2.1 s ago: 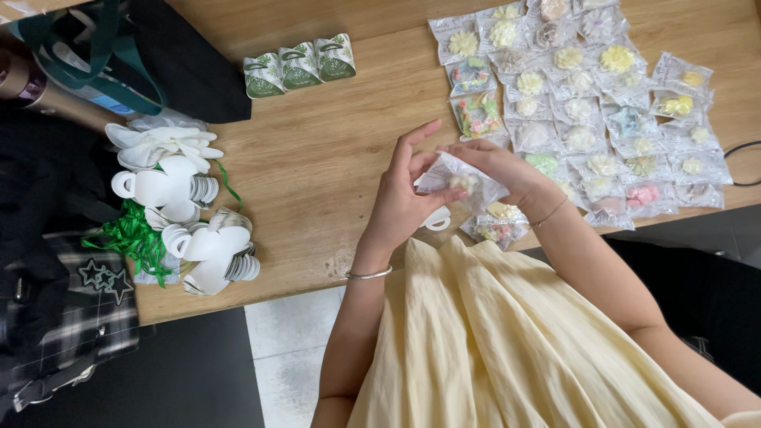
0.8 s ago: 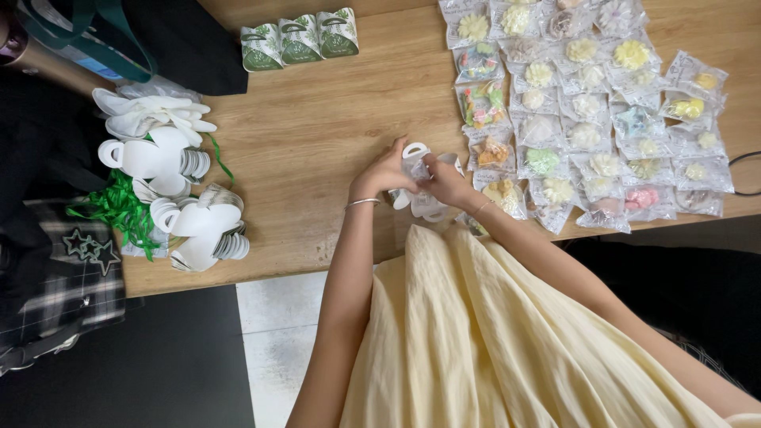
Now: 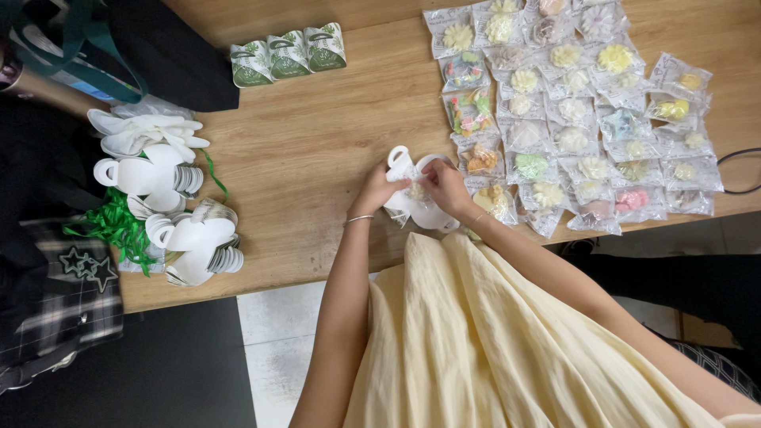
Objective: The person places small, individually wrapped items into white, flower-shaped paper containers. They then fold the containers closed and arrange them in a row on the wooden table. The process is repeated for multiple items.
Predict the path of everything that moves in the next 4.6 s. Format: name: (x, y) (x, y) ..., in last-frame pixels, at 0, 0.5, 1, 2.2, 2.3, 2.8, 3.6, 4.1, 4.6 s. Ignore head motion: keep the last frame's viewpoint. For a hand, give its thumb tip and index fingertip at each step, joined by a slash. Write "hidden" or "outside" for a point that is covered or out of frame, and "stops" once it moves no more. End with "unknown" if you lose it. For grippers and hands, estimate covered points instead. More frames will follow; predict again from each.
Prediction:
wrapped cream flower: (411, 188) (419, 134) hidden hidden hidden hidden hidden hidden hidden
green and white folding paper box: (417, 195) (418, 138) (430, 129) (452, 152) (452, 151) (458, 158) (449, 144) (453, 154) (449, 165)
left hand: (411, 181)/(404, 162) (399, 138)/(393, 131) (425, 157)/(390, 108) (434, 153)/(420, 117) (436, 154)/(425, 116) (454, 166)/(453, 129) (438, 148)/(429, 145) (430, 145)/(424, 138) (442, 151)/(421, 134)
right hand: (421, 180)/(427, 171) (442, 171)/(459, 123) (444, 160)/(471, 94) (476, 135)/(475, 125) (476, 136)/(473, 125) (473, 138)/(468, 124) (452, 146)/(448, 132) (484, 164)/(495, 99) (462, 161)/(449, 132)

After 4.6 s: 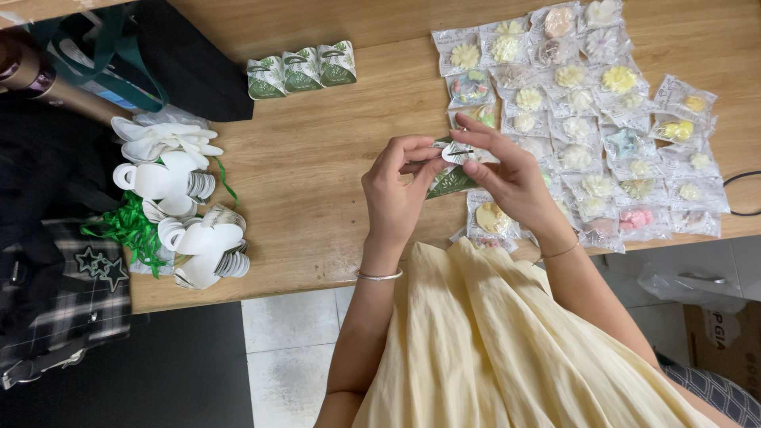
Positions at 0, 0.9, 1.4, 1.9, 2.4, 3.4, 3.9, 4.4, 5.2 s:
green and white folding paper box: (452, 165) (444, 155) (446, 159) (429, 144) (388, 87) (370, 65) stops
green and white folding paper box: (208, 247) (208, 247) (208, 247) (208, 247) (208, 247) (208, 247) (198, 263) (187, 215) (406, 220)
left hand: (446, 154)/(427, 137) (431, 155)/(429, 158) (437, 152)/(422, 147) (443, 175)/(417, 112) (391, 81)/(380, 47) (250, 252)/(207, 244) (212, 275)/(209, 274) (196, 237)/(187, 234) (436, 263)/(434, 232)
right hand: (465, 164)/(453, 136) (448, 158)/(450, 151) (457, 152)/(461, 146) (435, 138)/(429, 120) (495, 177)/(492, 168) (434, 219)/(426, 210) (386, 257)/(377, 251) (410, 255)/(403, 246) (603, 202)/(597, 194)

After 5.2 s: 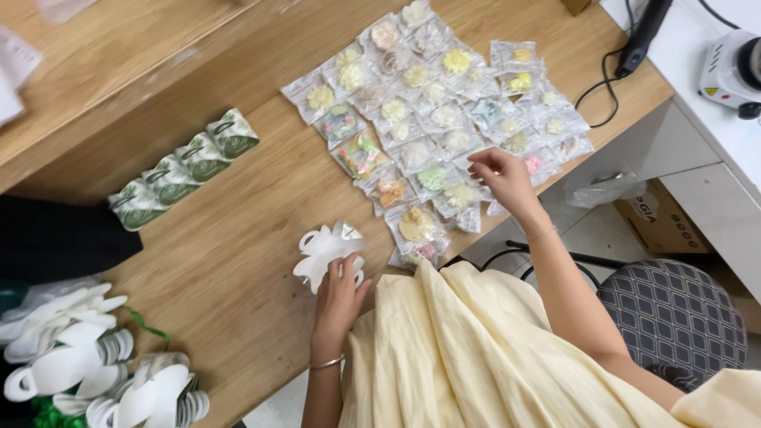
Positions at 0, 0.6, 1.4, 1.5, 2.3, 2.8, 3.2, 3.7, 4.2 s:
green and white folding paper box: (329, 254) (311, 256) stops
wrapped golden yellow flower: (515, 55) (505, 43) outside (517, 17) (342, 226) (330, 241) (352, 250) (345, 236) (347, 259)
left hand: (369, 282)/(354, 255) (407, 225)/(385, 214) (458, 163)/(436, 150) (466, 138)/(442, 124) (357, 223)/(350, 220) (352, 250)/(337, 238) (365, 274)/(343, 233) (354, 245)/(329, 227) (344, 264)/(328, 256)
right hand: (476, 164)/(470, 160) (500, 50)/(533, 36) (533, 19)/(549, 3) (521, 32)/(521, 20) (336, 216)/(342, 203) (324, 224)/(329, 203) (347, 205)/(343, 224) (342, 206)/(338, 213) (359, 242)/(353, 237)

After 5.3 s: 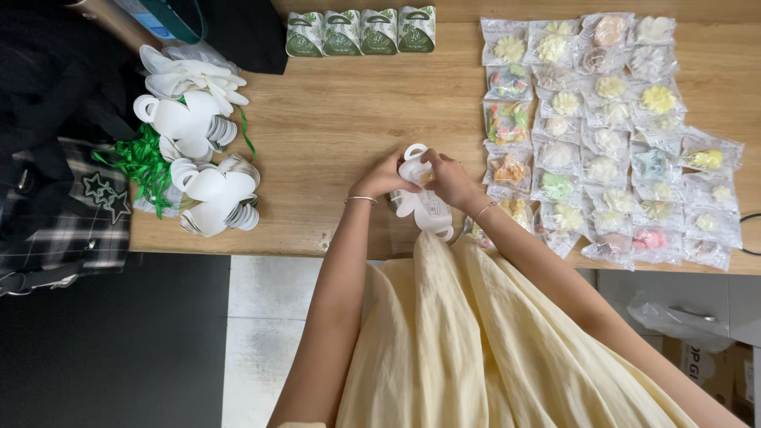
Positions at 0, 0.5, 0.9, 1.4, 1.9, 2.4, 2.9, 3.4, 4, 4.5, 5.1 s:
green and white folding paper box: (422, 196) (436, 187) (444, 123) (454, 124) (451, 126) (480, 142) (498, 159) (494, 154) (495, 143) (486, 156) (482, 165)
wrapped golden yellow flower: (419, 174) (424, 166) (435, 123) (466, 123) hidden hidden hidden hidden hidden hidden hidden
left hand: (419, 190)/(419, 155) (429, 175)/(424, 160) (431, 132)/(425, 118) (450, 142)/(412, 91) (450, 156)/(408, 102) (476, 154)/(424, 94) (493, 147)/(495, 123) (484, 143)/(480, 137) (474, 132)/(470, 130) (481, 147)/(485, 137) (485, 165)/(479, 166)
right hand: (427, 187)/(425, 161) (434, 164)/(434, 142) (523, 136)/(526, 105) (480, 144)/(487, 118) (463, 158)/(470, 123) (510, 137)/(508, 119) (509, 148)/(507, 136) (502, 160)/(516, 134) (513, 155)/(545, 110) (517, 154)/(509, 135) (499, 163)/(497, 154)

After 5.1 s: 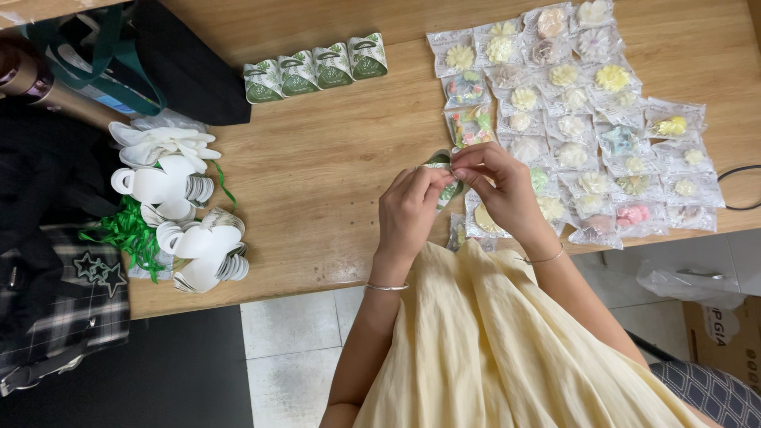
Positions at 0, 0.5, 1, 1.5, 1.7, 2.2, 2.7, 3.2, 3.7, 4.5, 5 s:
green and white folding paper box: (444, 178) (449, 182) (455, 173) (459, 165) (432, 98) (410, 61) stops
green and white folding paper box: (203, 251) (203, 251) (203, 251) (203, 251) (203, 251) (203, 251) (203, 251) (203, 251) (197, 264) (208, 262) (157, 228)
left hand: (446, 178)/(439, 180) (449, 176)/(440, 183) (447, 181)/(438, 186) (448, 161)/(446, 157) (421, 103)/(418, 99) (417, 24)/(416, 25) (391, 168)/(381, 144) (231, 277)/(212, 273) (207, 300)/(205, 298) (229, 292)/(215, 306) (195, 268)/(176, 289)
right hand: (460, 173)/(457, 166) (464, 177)/(462, 174) (471, 176)/(469, 174) (482, 174)/(480, 167) (518, 174)/(514, 166) (544, 202)/(544, 194) (508, 202)/(505, 195) (403, 268)/(398, 263) (369, 310)/(364, 303) (392, 299)/(388, 291) (405, 297)/(404, 287)

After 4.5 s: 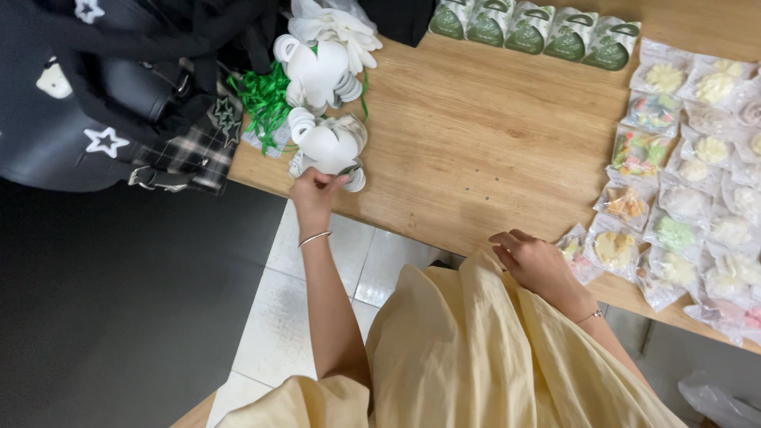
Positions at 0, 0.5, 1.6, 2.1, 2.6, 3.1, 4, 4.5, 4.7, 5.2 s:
green and white folding paper box: (326, 145) (329, 84) (542, 199) (550, 202) stops
wrapped bright yellow flower: outside outside outside outside outside outside (616, 224) (612, 221) (613, 230) (626, 246)
left hand: (346, 176)/(329, 182) (365, 129)/(344, 139) (586, 241)/(578, 205) (678, 276)/(658, 243) (715, 284)/(685, 248) outside (646, 240)/(642, 214) (636, 237)/(627, 211) (635, 246)/(623, 218) (647, 265)/(648, 199)
right hand: (498, 249)/(494, 242) (508, 254)/(509, 246) outside outside outside outside (664, 211)/(662, 206) (652, 216)/(660, 191) (646, 222)/(655, 208) (659, 214)/(646, 213)

